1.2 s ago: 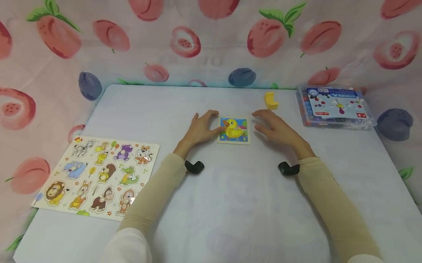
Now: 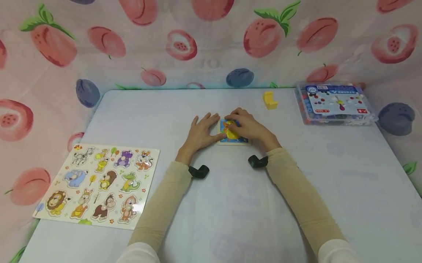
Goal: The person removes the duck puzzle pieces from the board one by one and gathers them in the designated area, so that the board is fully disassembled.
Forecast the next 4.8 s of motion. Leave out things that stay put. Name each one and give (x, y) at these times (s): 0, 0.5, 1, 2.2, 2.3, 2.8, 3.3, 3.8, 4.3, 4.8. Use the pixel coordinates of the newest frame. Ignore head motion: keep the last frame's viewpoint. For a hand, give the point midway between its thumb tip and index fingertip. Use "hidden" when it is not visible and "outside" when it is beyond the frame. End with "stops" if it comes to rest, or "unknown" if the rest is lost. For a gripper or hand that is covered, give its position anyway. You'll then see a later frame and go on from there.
blue puzzle piece with duck beak: (224, 123) (224, 123) (226, 121) (258, 124) (258, 124) (258, 125) (258, 126) (257, 125) (257, 126) hidden
left hand: (224, 126) (224, 126) (226, 132) stops
right hand: (228, 123) (227, 122) (231, 118) (262, 119) (262, 120) (261, 120) (260, 122) (258, 122) (252, 119) (234, 122)

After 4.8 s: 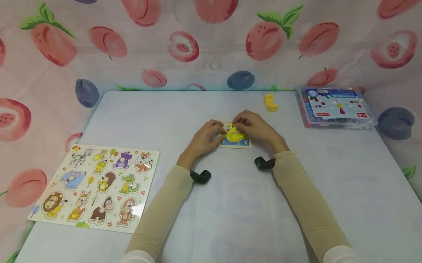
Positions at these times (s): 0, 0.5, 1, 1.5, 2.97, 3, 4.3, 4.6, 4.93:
puzzle piece with duck head: (234, 127) (233, 126) (233, 127) (233, 127) (234, 126) (234, 126) (258, 125) (265, 125) (270, 127)
left hand: (226, 136) (226, 136) (226, 136) (228, 136) (239, 144) stops
right hand: (236, 125) (230, 124) (231, 125) (232, 124) (234, 122) (234, 122) (258, 119) (266, 120) (271, 122)

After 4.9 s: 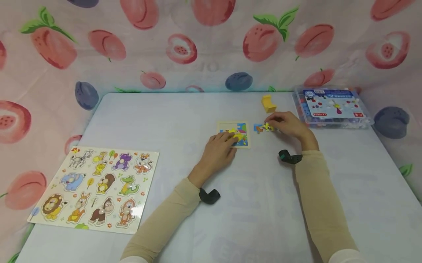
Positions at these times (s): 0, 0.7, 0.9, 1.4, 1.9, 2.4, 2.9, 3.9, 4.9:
right hand: (268, 122) (271, 124) (272, 124) (264, 119) (248, 125) (241, 129) (240, 128) (240, 124) (241, 123)

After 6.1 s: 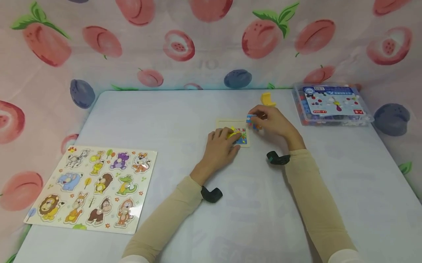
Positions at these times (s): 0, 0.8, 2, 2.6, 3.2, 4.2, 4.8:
blue and green corner puzzle piece: (251, 119) (274, 120) (285, 126) (285, 127) (286, 127) hidden (284, 127)
left hand: (241, 140) (241, 140) (241, 141) (242, 141) (242, 141) (233, 131) (225, 130)
right hand: (251, 118) (273, 118) (286, 121) (288, 120) (288, 121) (257, 123) (230, 129)

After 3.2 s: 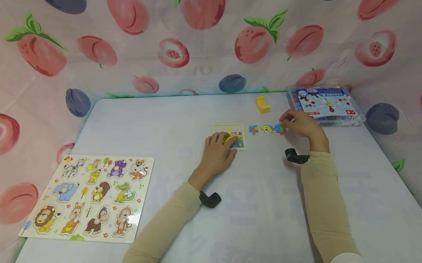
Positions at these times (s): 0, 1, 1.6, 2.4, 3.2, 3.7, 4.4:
blue puzzle piece with duck chest: hidden hidden (219, 136) (218, 137) (219, 135) (219, 135) (230, 131)
left hand: (238, 144) (229, 134) (221, 133) unknown
right hand: (282, 123) (253, 126) (226, 133) (220, 133) (221, 132) (219, 134) (232, 130)

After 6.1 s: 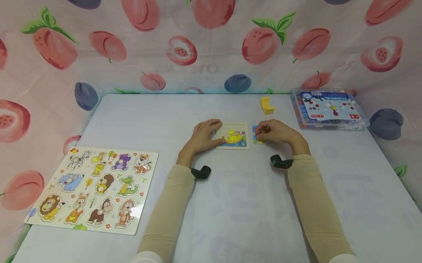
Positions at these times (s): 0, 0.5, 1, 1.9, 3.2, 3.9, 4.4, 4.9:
yellow duck body puzzle piece: (233, 135) (233, 135) (232, 135) (233, 134) (236, 132) (251, 132) (261, 134) (270, 137)
right hand: (257, 136) (239, 133) (235, 133) (234, 132) (237, 127) (253, 127) (262, 128) (269, 130)

